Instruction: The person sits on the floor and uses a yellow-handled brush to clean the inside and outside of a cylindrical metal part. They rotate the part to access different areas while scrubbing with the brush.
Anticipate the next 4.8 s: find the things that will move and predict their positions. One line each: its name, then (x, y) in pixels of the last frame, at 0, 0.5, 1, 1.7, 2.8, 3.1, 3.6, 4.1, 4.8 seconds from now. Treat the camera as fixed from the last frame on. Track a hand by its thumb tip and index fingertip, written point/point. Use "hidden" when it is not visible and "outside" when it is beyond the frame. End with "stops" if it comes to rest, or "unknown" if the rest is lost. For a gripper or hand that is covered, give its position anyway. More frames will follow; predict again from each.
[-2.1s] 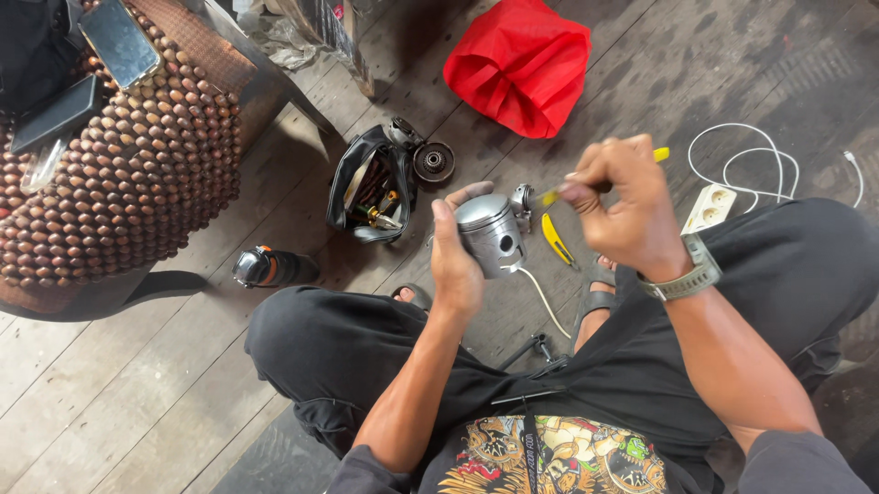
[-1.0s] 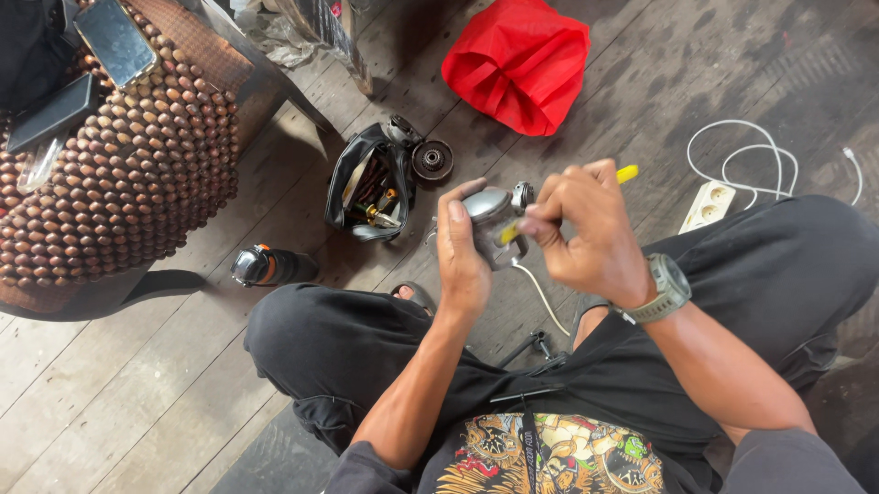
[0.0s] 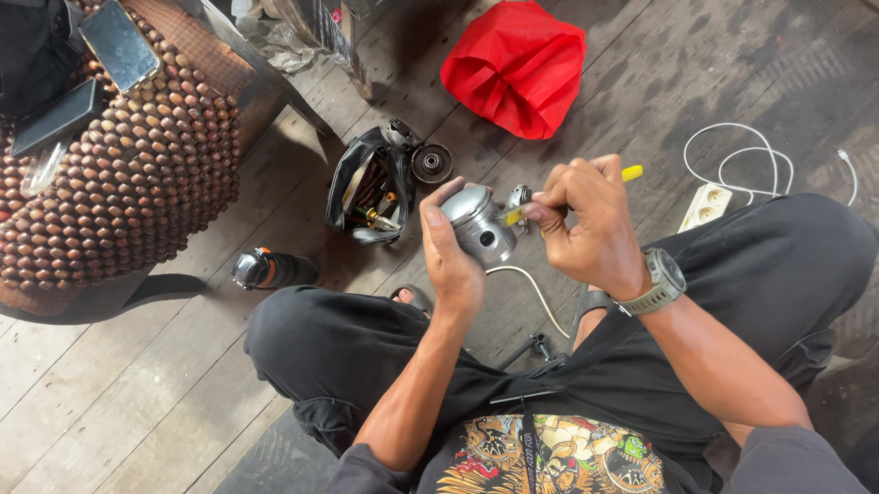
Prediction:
yellow-handled brush: (569, 196) (564, 204) (551, 213) (564, 204) (570, 203) (574, 203) (572, 205) (574, 211) (561, 223)
left hand: (429, 214)/(460, 180) (434, 215)/(470, 184) (435, 213)/(474, 183) (427, 210)/(465, 181) (426, 209)/(472, 181) (428, 210)/(475, 180) (428, 206)/(473, 180) (432, 208)/(477, 183) (427, 202)/(483, 184)
right hand: (517, 204)/(543, 209) (510, 216)/(534, 219) (498, 229)/(518, 229) (508, 217)/(533, 218) (515, 220)/(539, 220) (519, 219)/(543, 222) (516, 221)/(541, 224) (513, 224)/(539, 232) (501, 250)/(527, 248)

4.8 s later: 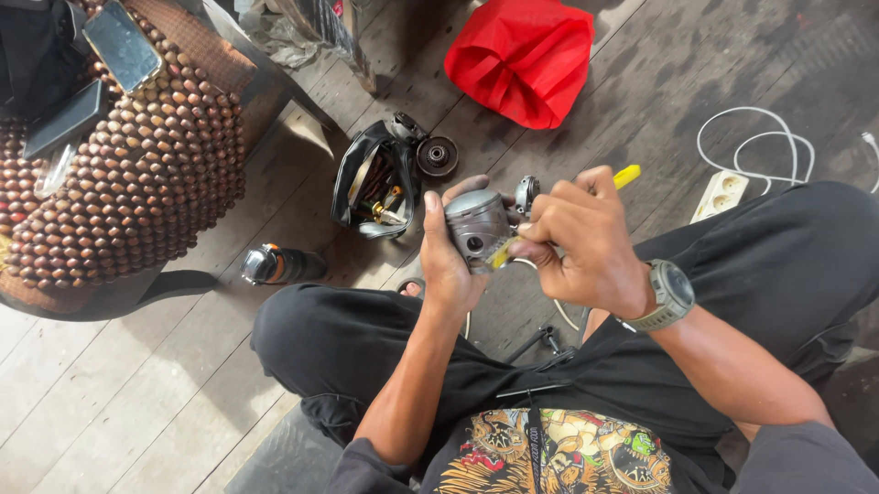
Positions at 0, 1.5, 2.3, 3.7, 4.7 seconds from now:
yellow-handled brush: (563, 217) (571, 213) (567, 210) (562, 203) (577, 192)
left hand: (427, 197)/(485, 177) (442, 198)/(489, 183) (436, 201)/(481, 184) (428, 202)/(472, 174) (426, 209)/(465, 181)
right hand: (501, 245)/(529, 242) (506, 237)/(538, 242) (508, 227)/(537, 234) (507, 224)/(534, 222) (517, 206)/(542, 209)

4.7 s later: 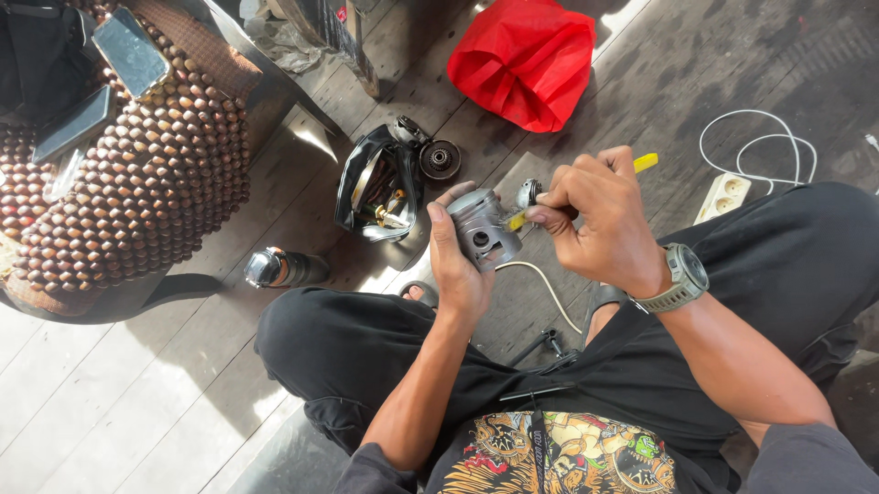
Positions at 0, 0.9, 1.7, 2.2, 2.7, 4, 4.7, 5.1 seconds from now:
silver metal piston: (483, 229) (488, 229) (493, 229) (498, 231) (494, 231) (505, 223) stops
yellow-handled brush: (580, 193) (566, 201) (574, 189) (582, 186) (575, 190) (592, 175) (595, 170) (581, 188)
left hand: (429, 211)/(468, 184) (437, 207)/(474, 180) (451, 208)/(484, 182) (455, 208)/(478, 183) (456, 209)/(481, 182) (496, 227)/(486, 179) (538, 249)/(505, 189) (535, 241)/(500, 188)
right hand: (520, 208)/(544, 211) (509, 219)/(538, 219) (519, 203)/(546, 204) (524, 201)/(553, 203) (513, 205)/(541, 204) (535, 186)/(562, 189) (551, 184)/(573, 185) (533, 206)/(559, 209)

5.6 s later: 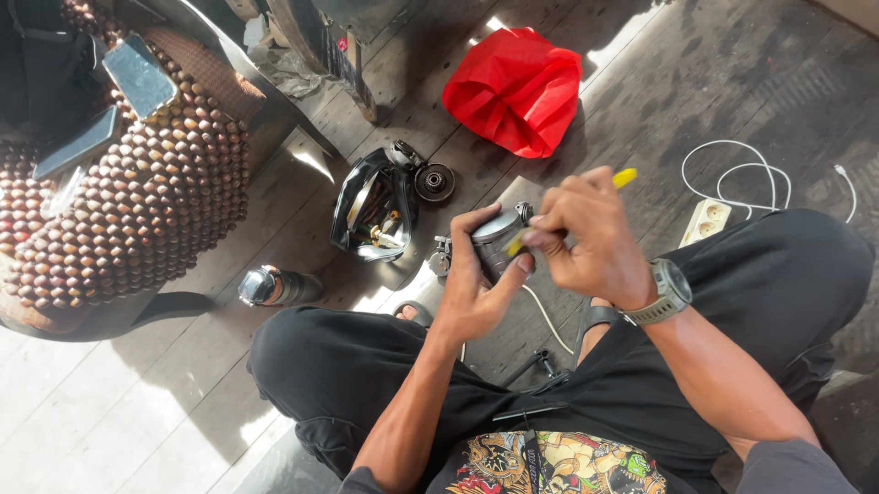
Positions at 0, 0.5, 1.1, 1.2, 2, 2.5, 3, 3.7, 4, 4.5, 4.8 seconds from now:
silver metal piston: (501, 246) (492, 231) (488, 247) (485, 250) (480, 242) (471, 240) (494, 252) (500, 271) (488, 271) (493, 278) (502, 280)
yellow-handled brush: (569, 214) (599, 186) (583, 197) (584, 197) (566, 197) (570, 201) (587, 200) (576, 223) (564, 246) (574, 257) (579, 257)
left hand: (525, 261)/(496, 210) (481, 243)/(468, 190) (442, 228)/(483, 198) (434, 226)/(487, 199) (430, 218)/(481, 186) (414, 219)/(469, 190) (446, 229)/(505, 196) (458, 253)/(507, 227) (436, 255)/(499, 233) (444, 260)/(505, 237) (452, 262)/(509, 238)
right hand: (516, 230)/(539, 232) (580, 176)/(589, 192) (564, 188)/(574, 198) (566, 188)/(577, 197) (544, 200)/(549, 189) (548, 202)/(557, 196) (573, 195)/(582, 192) (556, 219)/(565, 216) (537, 251)/(545, 244) (550, 253)/(559, 254) (546, 259)/(562, 267)

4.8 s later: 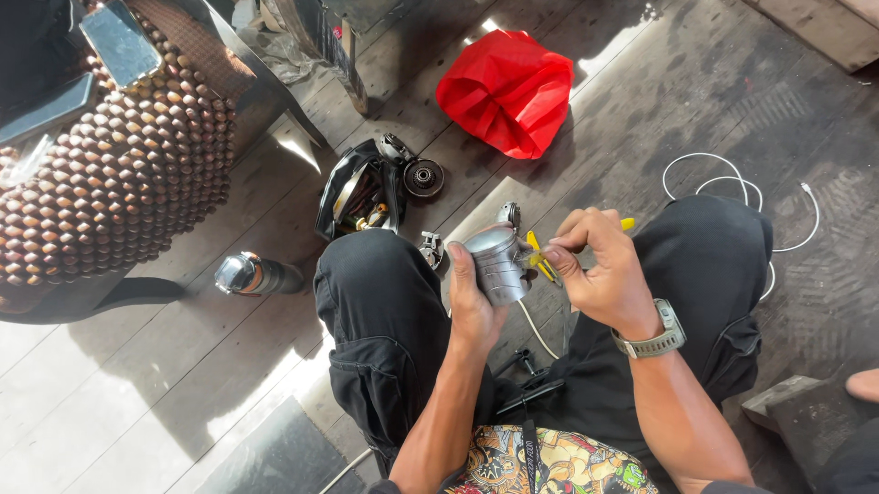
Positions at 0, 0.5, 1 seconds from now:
right hand: (544, 243)/(559, 252) (537, 246)/(558, 252) (520, 263)/(540, 264)

